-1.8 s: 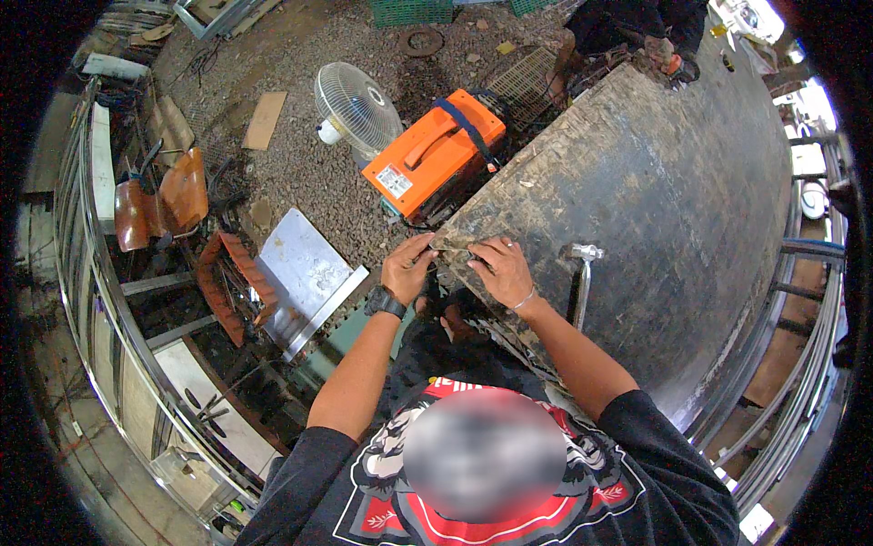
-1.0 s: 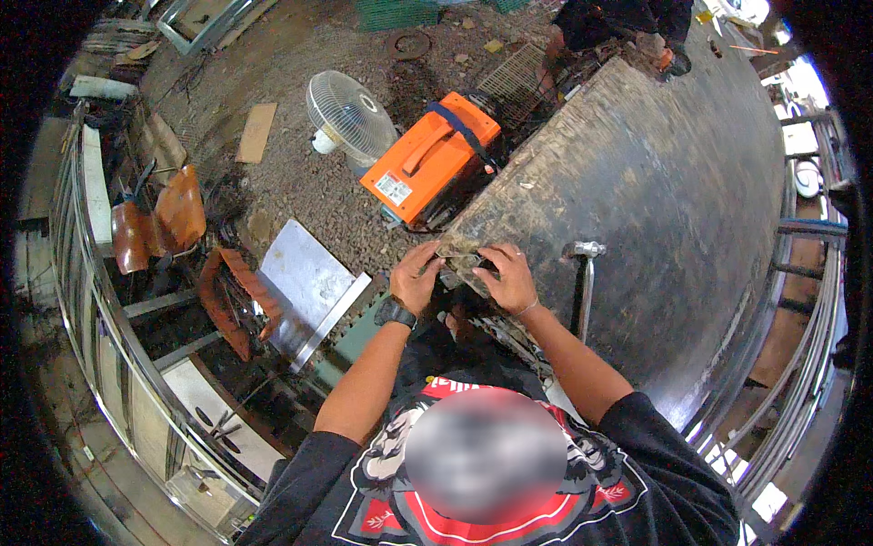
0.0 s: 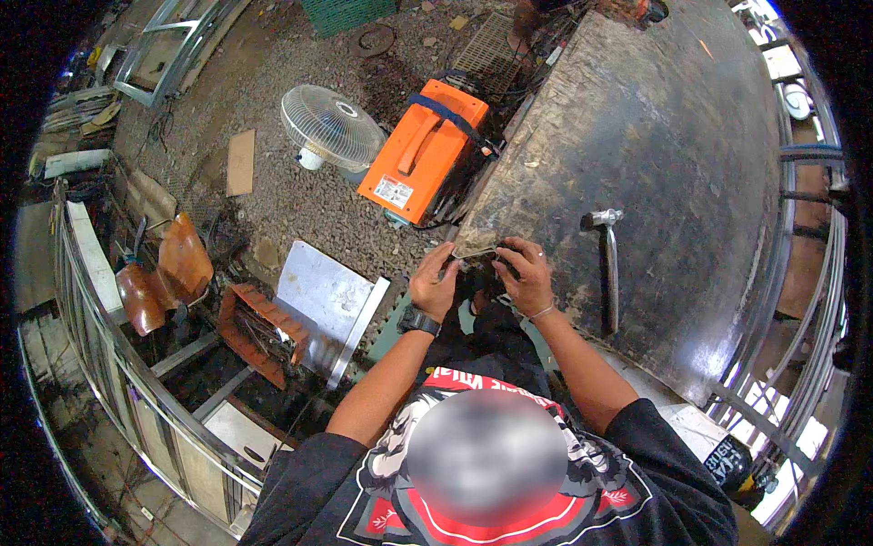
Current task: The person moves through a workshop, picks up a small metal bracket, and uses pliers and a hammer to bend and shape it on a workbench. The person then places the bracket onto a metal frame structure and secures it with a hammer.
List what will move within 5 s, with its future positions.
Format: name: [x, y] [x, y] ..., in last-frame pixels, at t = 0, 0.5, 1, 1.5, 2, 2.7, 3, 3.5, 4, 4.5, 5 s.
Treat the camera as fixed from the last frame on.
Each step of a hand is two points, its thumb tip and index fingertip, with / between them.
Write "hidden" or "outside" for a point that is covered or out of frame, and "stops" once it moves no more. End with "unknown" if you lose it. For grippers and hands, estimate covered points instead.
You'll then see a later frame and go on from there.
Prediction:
small bent metal bracket: [473, 254] [475, 252] [477, 251] [476, 251] [476, 250] [469, 252] [469, 250] [472, 249] [472, 249] [481, 247] [521, 236]
right hand: [499, 265]/[501, 250] [499, 261]/[501, 247] [499, 260]/[501, 247] [498, 258]/[500, 245] [498, 258]/[502, 245] [495, 262]/[498, 248] [495, 261]/[498, 246] [495, 260]/[499, 245] [494, 259]/[500, 245] [504, 250]/[511, 240] [539, 242]/[546, 236]

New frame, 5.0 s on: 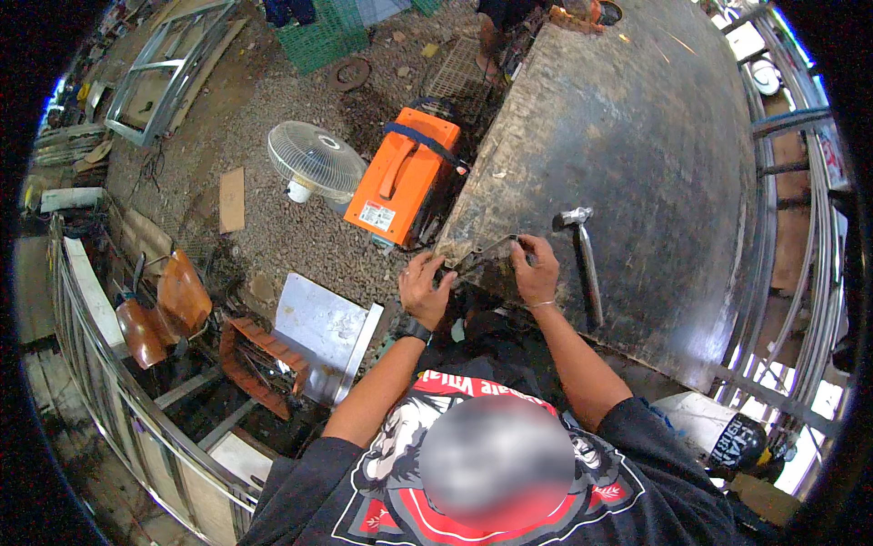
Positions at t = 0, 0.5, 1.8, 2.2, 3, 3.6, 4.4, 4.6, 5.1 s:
small bent metal bracket: [496, 243] [516, 259] [510, 268] [471, 259] [465, 265] stops
right hand: [514, 246]/[520, 240] [526, 261]/[532, 254] [512, 270]/[514, 257] [489, 265]/[495, 240] [486, 272]/[490, 256] stops

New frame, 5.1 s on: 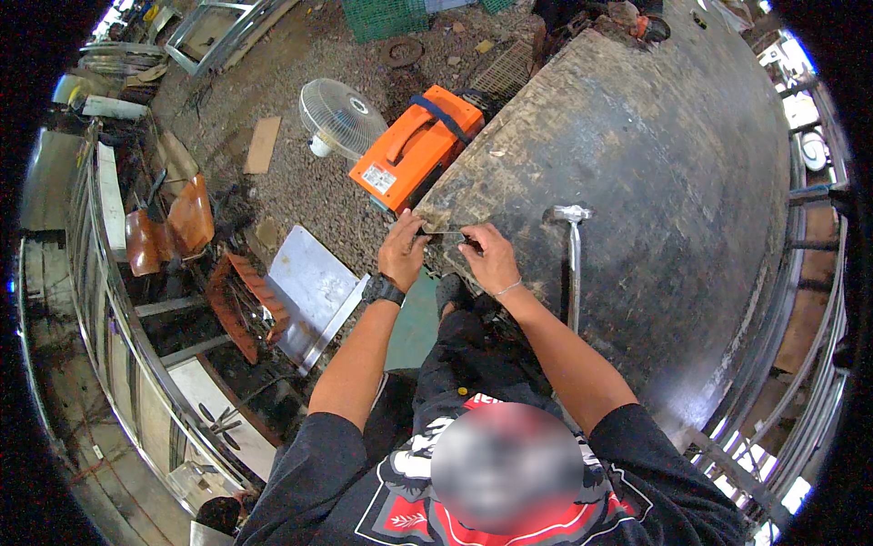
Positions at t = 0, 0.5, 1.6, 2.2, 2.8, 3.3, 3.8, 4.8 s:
steel ball-peen hammer: [574, 258] [574, 258] [574, 258] [574, 258] [571, 262] [580, 279] [550, 317] [538, 321]
small bent metal bracket: [442, 232] [496, 266] [538, 271] [517, 275] [491, 292] stops
left hand: [424, 239]/[420, 222] [420, 240]/[416, 221] [438, 248]/[447, 228] [518, 275]/[520, 261] [487, 296]/[487, 295] stops
right hand: [463, 247]/[465, 231] [488, 266]/[491, 245] [532, 278]/[545, 255] [527, 269]/[519, 265] [558, 250]/[569, 236] [565, 277]/[570, 260] [544, 318]/[554, 283] [539, 325]/[548, 291]

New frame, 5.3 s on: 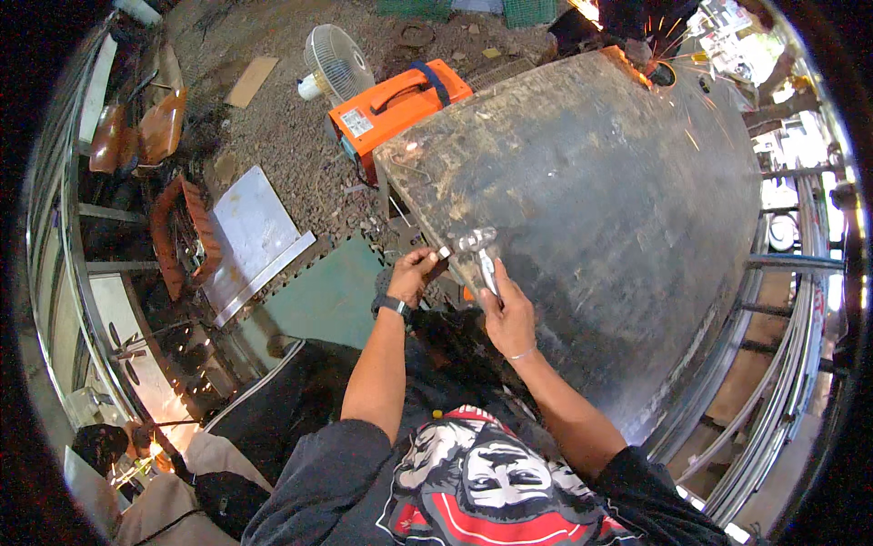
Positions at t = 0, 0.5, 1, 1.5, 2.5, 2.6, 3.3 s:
steel ball-peen hammer: [490, 277] [482, 281] [565, 272] [566, 280] stops
small bent metal bracket: [442, 254] [444, 256] [429, 275] [415, 328] [530, 327] [530, 326] [536, 318]
left hand: [438, 253]/[438, 254] [437, 256]/[438, 254] [425, 282]/[425, 285] [406, 323]/[404, 337] [516, 324]/[517, 305] [513, 320]/[516, 297] [525, 315]/[533, 300]
right hand: [489, 293]/[501, 261] [482, 296]/[495, 262] [554, 276]/[570, 255] [430, 208]/[429, 200] [539, 355]/[547, 339] [542, 351]/[549, 336] [539, 339]/[548, 324]

